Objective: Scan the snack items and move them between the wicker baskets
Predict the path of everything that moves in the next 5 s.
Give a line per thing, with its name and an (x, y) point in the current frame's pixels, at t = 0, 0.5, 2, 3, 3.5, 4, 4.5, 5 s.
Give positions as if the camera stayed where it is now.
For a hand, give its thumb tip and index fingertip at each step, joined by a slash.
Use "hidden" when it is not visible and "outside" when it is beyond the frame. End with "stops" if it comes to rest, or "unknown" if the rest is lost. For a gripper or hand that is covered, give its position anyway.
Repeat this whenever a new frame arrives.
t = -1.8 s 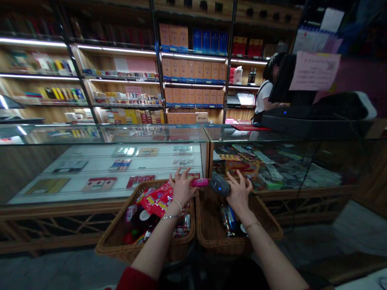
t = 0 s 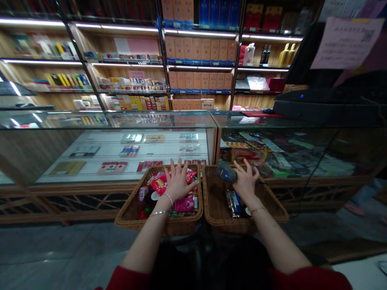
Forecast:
gray handheld barcode scanner: (227, 173) (240, 172) (250, 172) (251, 170) (249, 171) (236, 171) (234, 175) (234, 176)
clear tube of colorful candy: (230, 203) (230, 203) (233, 205) (229, 191) (226, 170) (216, 166) stops
left hand: (198, 182)/(187, 162) (218, 182)/(209, 164) (230, 203)/(233, 199) (224, 191)/(221, 191) (217, 173)/(217, 169) (208, 172)/(208, 165) stops
right hand: (235, 176)/(230, 172) (247, 176)/(243, 172) (258, 177)/(254, 172) (259, 177)/(254, 172) (258, 178)/(252, 172) (246, 177)/(241, 172) (241, 179)/(237, 175) (241, 179)/(237, 176)

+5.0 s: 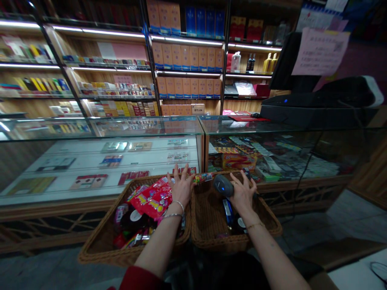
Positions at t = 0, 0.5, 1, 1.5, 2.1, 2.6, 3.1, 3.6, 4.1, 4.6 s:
gray handheld barcode scanner: (224, 186) (224, 186) (225, 187) (225, 186) (225, 185) (224, 184) (222, 182) (214, 182) (206, 183) (205, 185)
clear tube of colorful candy: (204, 178) (204, 178) (204, 178) (204, 178) (204, 178) (203, 177) (202, 174) (193, 176) (178, 180) (179, 193)
left hand: (194, 184)/(195, 176) (194, 184)/(195, 176) (194, 184)/(195, 176) (194, 184)/(195, 177) (195, 184)/(195, 177) (194, 183)/(195, 176) (193, 181)/(193, 173) (182, 184)/(182, 177) (163, 190)/(164, 183) (165, 191)/(160, 182)
right hand: (232, 190)/(228, 186) (232, 190)/(228, 186) (231, 190)/(228, 186) (232, 190)/(228, 186) (233, 190)/(228, 185) (233, 188)/(227, 183) (232, 187)/(226, 181) (223, 186)/(217, 181) (216, 187)/(210, 183) (215, 188)/(209, 184)

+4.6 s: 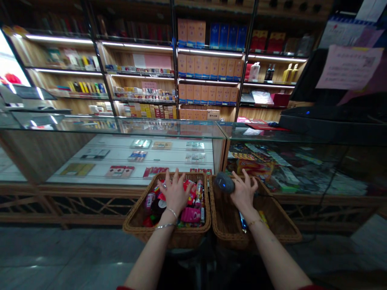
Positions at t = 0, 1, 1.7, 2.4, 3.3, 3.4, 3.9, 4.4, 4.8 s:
gray handheld barcode scanner: (225, 183) (247, 183) (257, 183) (260, 182) (260, 180) (258, 179) (240, 185) (240, 188) (240, 189)
black disc-shaped candy pack with white label: (256, 225) (256, 225) (256, 225) (259, 223) (245, 199) (239, 190) (224, 178) stops
left hand: (191, 183)/(186, 175) (217, 180)/(210, 169) (239, 197)/(233, 184) (252, 228)/(259, 216) (240, 208)/(245, 190) (234, 199)/(238, 181) (219, 186)/(221, 168) stops
right hand: (235, 186)/(229, 183) (255, 187)/(250, 182) (266, 187)/(261, 182) (269, 188)/(264, 183) (267, 186)/(263, 180) (266, 185)/(261, 180) (250, 189)/(243, 184) (250, 191)/(243, 187) (250, 191)/(243, 188)

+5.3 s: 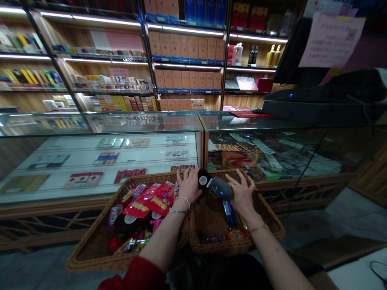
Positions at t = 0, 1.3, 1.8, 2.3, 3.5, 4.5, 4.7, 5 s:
gray handheld barcode scanner: (222, 189) (223, 184) (223, 179) (216, 179) (202, 185) (227, 179) (230, 180) (231, 180)
black disc-shaped candy pack with white label: (203, 180) (203, 178) (203, 174) (196, 174) (165, 182) stops
left hand: (198, 189)/(200, 169) (199, 185)/(198, 167) (201, 183)/(197, 164) (194, 185)/(188, 165) (164, 190)/(143, 173) (209, 194)/(198, 170) (214, 202)/(208, 177) (222, 219)/(220, 202)
right hand: (231, 190)/(225, 188) (232, 187)/(226, 182) (233, 184)/(226, 178) (228, 184)/(220, 178) (213, 186)/(205, 182) (237, 181)/(232, 178) (239, 182)/(234, 178) (241, 183)/(235, 180)

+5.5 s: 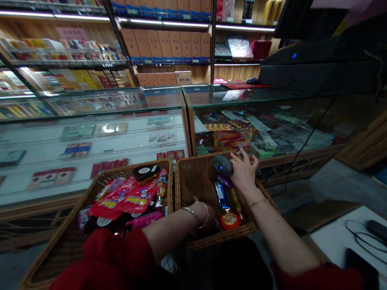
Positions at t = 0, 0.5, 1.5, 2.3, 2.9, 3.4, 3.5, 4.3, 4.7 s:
gray handheld barcode scanner: (223, 166) (224, 163) (213, 167) (209, 174) stops
small pink candy bottle: (209, 206) (210, 185) (184, 164) stops
left hand: (214, 236)/(211, 229) (207, 195)/(209, 184) (179, 171)/(183, 159) (176, 169)/(184, 161) (177, 170)/(183, 161) (177, 171)/(183, 162) (176, 170)/(184, 161) (176, 171)/(183, 161) (177, 173)/(179, 161)
right hand: (234, 167)/(228, 164) (234, 167)/(229, 162) (224, 170)/(216, 165) (220, 176)/(213, 172) stops

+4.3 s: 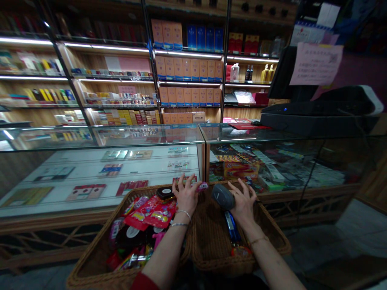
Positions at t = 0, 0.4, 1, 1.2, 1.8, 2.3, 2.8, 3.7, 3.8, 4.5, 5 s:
gray handheld barcode scanner: (224, 197) (223, 196) (221, 192) (219, 192) (215, 195) (211, 196) (219, 191) (239, 186) stops
small pink candy bottle: (201, 187) (201, 186) (196, 185) (188, 185) (171, 199) stops
blue foil snack bar: (232, 227) (232, 227) (232, 227) (232, 227) (232, 227) (232, 227) (232, 227) (232, 227) (232, 227) (227, 221) (227, 207)
left hand: (195, 192)/(201, 183) (196, 193)/(199, 183) (196, 191)/(192, 183) (188, 191)/(184, 185) (170, 195)/(162, 192) (173, 198)/(163, 189) (191, 194)/(183, 181) (227, 224)/(226, 213) (229, 230)/(231, 219) (224, 220)/(222, 219) (222, 208)/(223, 205)
right hand: (232, 199)/(226, 194) (232, 198)/(226, 194) (231, 195)/(224, 190) (229, 195)/(222, 191) (225, 197)/(218, 194) (220, 198)/(214, 195) (230, 195)/(223, 191) (249, 192)/(244, 188) (249, 192)/(244, 187) (251, 192)/(245, 185) (251, 191)/(245, 184)

